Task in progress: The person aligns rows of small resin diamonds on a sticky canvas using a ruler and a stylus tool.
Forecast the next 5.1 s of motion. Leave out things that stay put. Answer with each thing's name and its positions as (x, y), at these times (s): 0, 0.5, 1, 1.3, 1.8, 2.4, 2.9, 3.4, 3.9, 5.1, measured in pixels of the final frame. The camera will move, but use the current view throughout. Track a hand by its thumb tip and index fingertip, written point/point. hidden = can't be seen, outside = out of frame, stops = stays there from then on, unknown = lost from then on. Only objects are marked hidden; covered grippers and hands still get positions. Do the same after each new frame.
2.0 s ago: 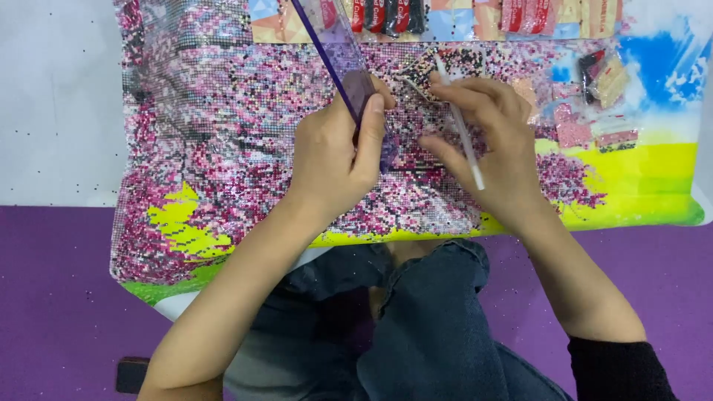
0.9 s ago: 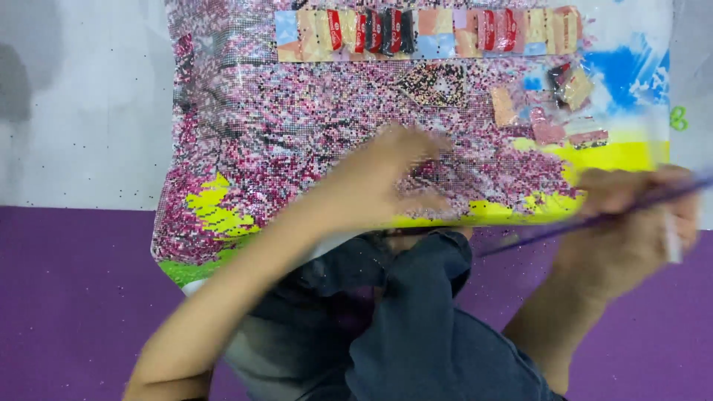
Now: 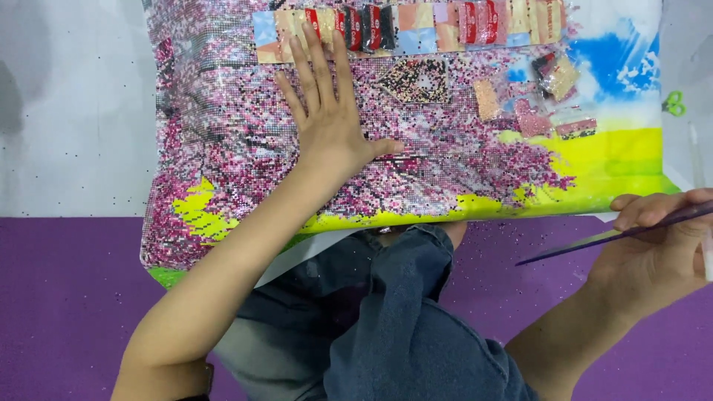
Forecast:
translucent purple ruler: (618, 235) (631, 248) (631, 247) (627, 245) (620, 241) (620, 240) (621, 243) (501, 178) (285, 40) (330, 60)
white stylus pen: (702, 200) hidden hidden hidden (701, 211) (699, 214) (699, 217) (571, 154) (484, 44) (433, 110)
left hand: (407, 143)/(333, 37) (373, 104)/(362, 117) (394, 189)/(408, 137) (373, 112)/(355, 36) (405, 141)/(328, 52) (401, 149)/(322, 43) (403, 146)/(323, 49) (467, 213)/(474, 189) (327, 76)/(337, 58) (359, 104)/(365, 99)
right hand: (709, 213)/(695, 195) outside/(694, 231) outside outside outside/(701, 203) (712, 222)/(694, 204) outside/(696, 208) (568, 127)/(548, 111) (483, 16)/(448, 63) (437, 82)/(406, 125)

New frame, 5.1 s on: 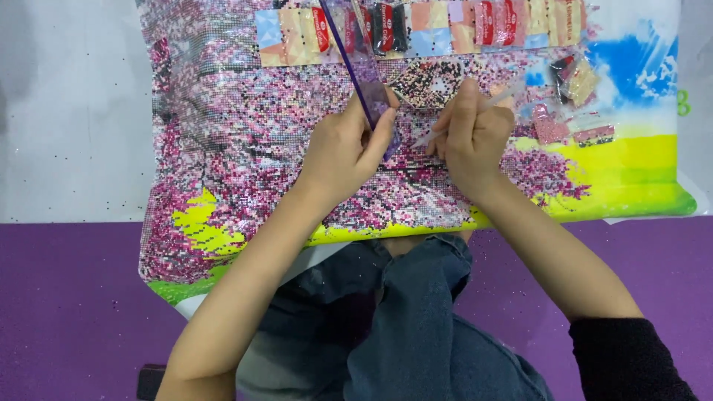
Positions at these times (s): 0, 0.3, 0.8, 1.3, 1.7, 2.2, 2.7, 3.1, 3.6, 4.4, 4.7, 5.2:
translucent purple ruler: (360, 65) (361, 68) (364, 70) (364, 67) (361, 65) (363, 64) (341, 59) (316, 62) (325, 63) (353, 69) stops
white stylus pen: (466, 117) (468, 112) (468, 114) (458, 117) (458, 106) (459, 99) (522, 29) (506, 42) (505, 46) (470, 124) (467, 135) (456, 154)
left hand: (389, 112)/(396, 106) (388, 113)/(396, 106) (389, 115)/(396, 105) (388, 114)/(395, 108) (386, 118)/(393, 102) (387, 114)/(393, 97) (376, 100)/(386, 81) (354, 91)/(371, 82) (359, 93)/(373, 79) (397, 116)/(398, 100) stops
right hand: (473, 88)/(434, 131) (474, 90)/(433, 133) (467, 93)/(431, 134) (450, 94)/(427, 141) (458, 72)/(436, 130) (439, 80)/(425, 128) outside/(517, 37) (495, 19)/(469, 62) (501, 18)/(472, 61) (464, 101)/(437, 143) (448, 114)/(433, 148) (430, 127)/(435, 157)

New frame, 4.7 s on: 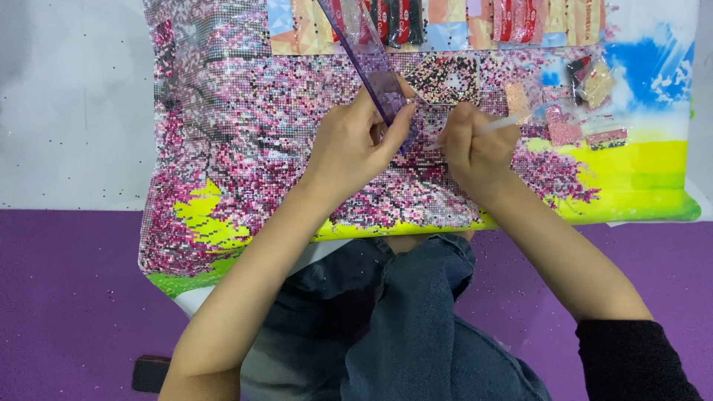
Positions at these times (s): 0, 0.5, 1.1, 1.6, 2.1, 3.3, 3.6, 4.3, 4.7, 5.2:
translucent purple ruler: (367, 60) (365, 59) (359, 59) (356, 55) (355, 54) (351, 56) (350, 55) (350, 53) (350, 53) (341, 55)
white stylus pen: (477, 131) (464, 151) (493, 118) (461, 101) (452, 113) (564, 126) (574, 125) (613, 117) (602, 125) (581, 100)
left hand: (407, 111)/(409, 95) (406, 112)/(407, 93) (403, 109)/(402, 89) (399, 98)/(398, 76) (396, 96)/(394, 78) (396, 98)/(394, 77) (396, 98)/(394, 77) (394, 98)/(393, 78) (395, 97)/(395, 77) (394, 105)/(390, 84)
right hand: (459, 109)/(441, 144) (440, 122)/(443, 153) (456, 110)/(448, 93) (423, 154)/(441, 82) (422, 150)/(435, 92) (538, 104)/(549, 92) (553, 105)/(560, 93) (571, 103)/(634, 73) (575, 101)/(610, 78) (626, 141)/(644, 129)

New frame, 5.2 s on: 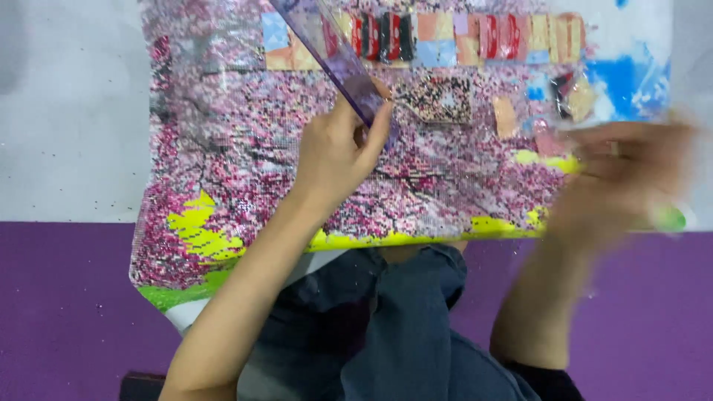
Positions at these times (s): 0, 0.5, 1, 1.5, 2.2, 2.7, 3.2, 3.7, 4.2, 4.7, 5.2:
translucent purple ruler: (333, 60) (339, 53) (340, 58) (346, 57) stops
white stylus pen: (570, 106) (550, 82) (532, 59) (525, 59) (505, 121) (493, 127) (485, 129) (470, 121) (487, 128) (461, 167) (485, 144)
right hand: (613, 146)/(631, 134) (683, 48)/(665, 49) (527, 28)/(490, 77) (517, 26)/(483, 66) (500, 92)/(464, 138) (483, 99)/(453, 142) (474, 101)/(449, 144) (454, 95)/(440, 137) (476, 101)/(450, 143) (436, 137)/(446, 163) (474, 117)/(450, 152)

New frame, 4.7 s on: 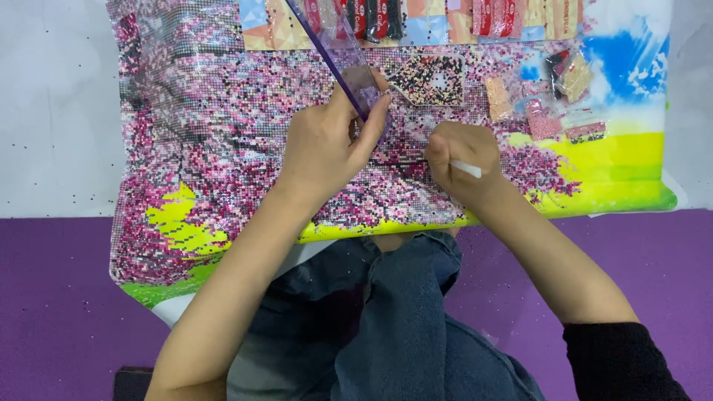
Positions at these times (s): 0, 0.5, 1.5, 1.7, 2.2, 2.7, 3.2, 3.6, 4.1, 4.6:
translucent purple ruler: (340, 52) (339, 51) (449, 63) (453, 63) (453, 67) (381, 52) (342, 59) (343, 58) (342, 58) (334, 57)
white stylus pen: (457, 164) (481, 140) (550, 95) (561, 41) (503, 41) (505, 39) (506, 39) (496, 40) (497, 40) (524, 38)
left hand: (383, 103)/(381, 81) (380, 101)/(379, 81) (400, 147)/(409, 153) (405, 148)/(415, 149) (403, 148)/(415, 146) (377, 130)/(402, 135) (364, 109)/(374, 115) (364, 107)/(377, 113) (364, 107)/(374, 115) (372, 111)/(379, 112)
right hand: (431, 133)/(441, 159) (469, 113)/(445, 148) (584, 63)/(526, 102) (561, 10)/(521, 50) (486, 18)/(475, 51) (495, 6)/(468, 44) (493, 8)/(463, 50) (479, 7)/(456, 46) (479, 9)/(456, 48) (522, 9)/(484, 56)

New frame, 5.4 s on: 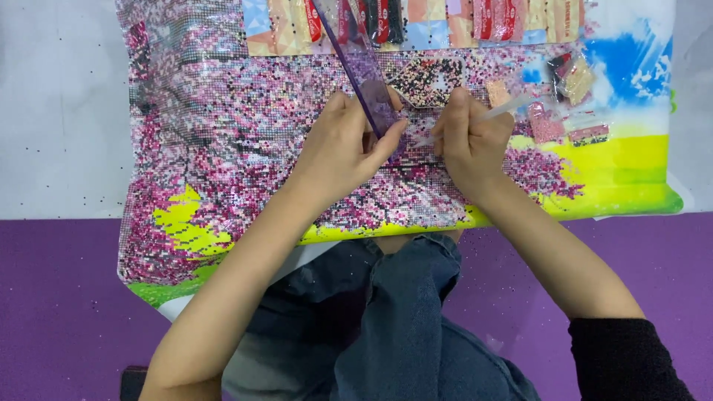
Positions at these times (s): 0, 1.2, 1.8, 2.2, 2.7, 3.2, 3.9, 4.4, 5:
translucent purple ruler: (360, 65) (356, 60) (358, 61) (359, 62) (357, 63) (359, 62) (360, 62) (349, 50) (335, 52)
white stylus pen: (477, 120) (478, 118) (452, 157) (472, 146) (465, 156) (469, 142) (472, 142) (487, 117) (458, 95)
left hand: (399, 125)/(397, 108) (398, 120)/(395, 104) (397, 121)/(394, 105) (396, 120)/(395, 106) (395, 120)/(393, 107) (397, 121)/(394, 107) (397, 120)/(393, 109) (395, 110)/(389, 88) (390, 103)/(385, 85)
right hand: (463, 95)/(433, 137) (467, 95)/(439, 138) (419, 124)/(435, 155) (438, 119)/(437, 152) (424, 123)/(438, 151) (442, 111)/(438, 151) (447, 112)/(446, 157) (454, 108)/(455, 86) (407, 147)/(463, 58)

